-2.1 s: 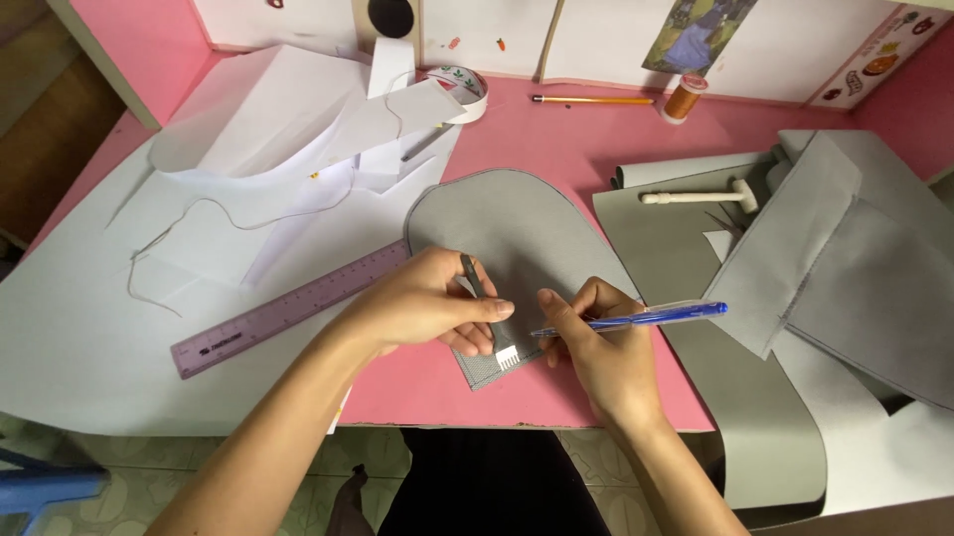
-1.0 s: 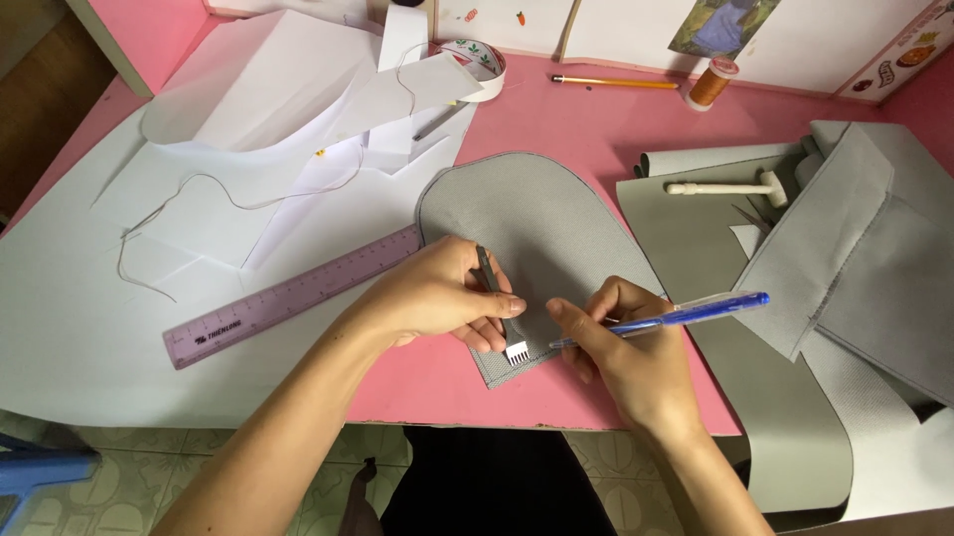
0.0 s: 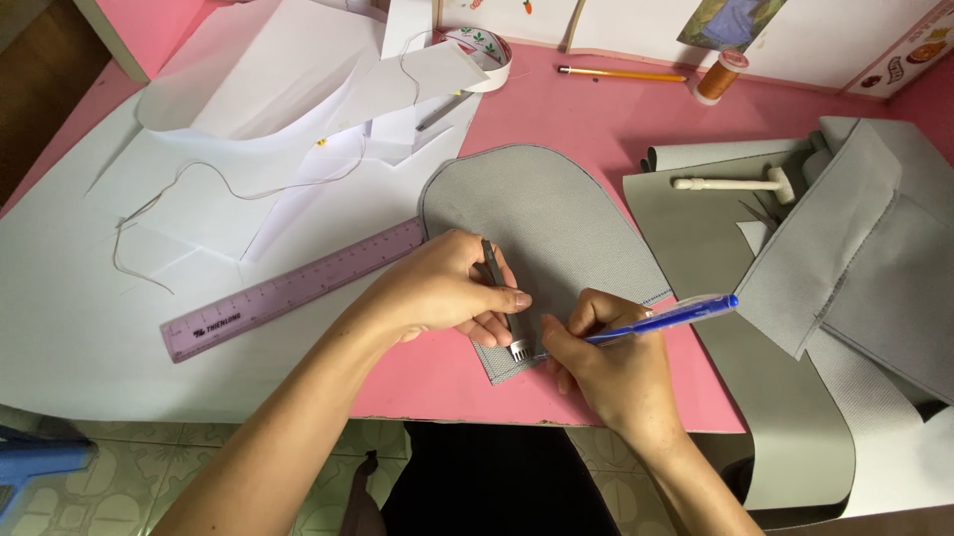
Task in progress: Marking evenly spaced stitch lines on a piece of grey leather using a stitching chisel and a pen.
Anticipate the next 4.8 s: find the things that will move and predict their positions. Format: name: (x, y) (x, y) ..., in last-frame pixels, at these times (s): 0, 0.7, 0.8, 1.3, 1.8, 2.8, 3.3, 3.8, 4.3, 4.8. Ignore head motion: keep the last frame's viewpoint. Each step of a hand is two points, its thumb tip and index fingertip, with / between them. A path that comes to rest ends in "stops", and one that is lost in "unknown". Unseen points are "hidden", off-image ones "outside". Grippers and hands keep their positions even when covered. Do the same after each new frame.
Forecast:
right hand: (542, 326)/(567, 357) (535, 326)/(566, 354) (536, 326)/(565, 354) (539, 325)/(561, 354) (538, 325)/(562, 355) (539, 323)/(564, 356) (527, 331)/(555, 362) (533, 330)/(554, 360) (519, 332)/(551, 362) (521, 331)/(548, 362)

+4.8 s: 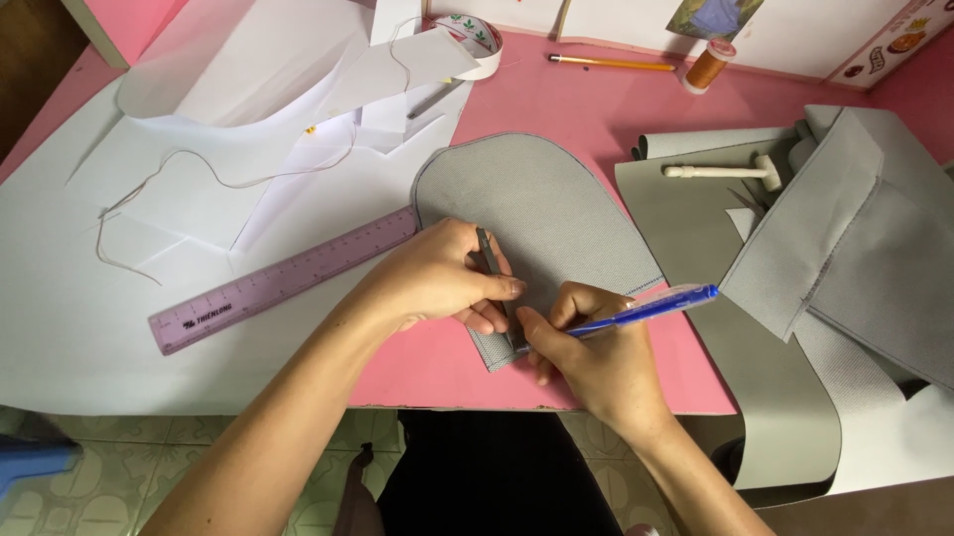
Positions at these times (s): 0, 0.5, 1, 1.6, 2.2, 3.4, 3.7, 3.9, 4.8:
blue ballpoint pen: (625, 319) (647, 306) (646, 301) (644, 303) (652, 311) (622, 315) (627, 321) stops
left hand: (520, 293)/(508, 287) (516, 278)/(507, 277) (504, 289)/(496, 285) stops
right hand: (516, 317)/(544, 347) (540, 299)/(572, 327) (536, 280)/(571, 316) (538, 287)/(564, 322) (534, 301)/(564, 328) (525, 317)/(549, 352) (523, 317)/(546, 351) (513, 320)/(543, 353) (511, 322)/(541, 353)

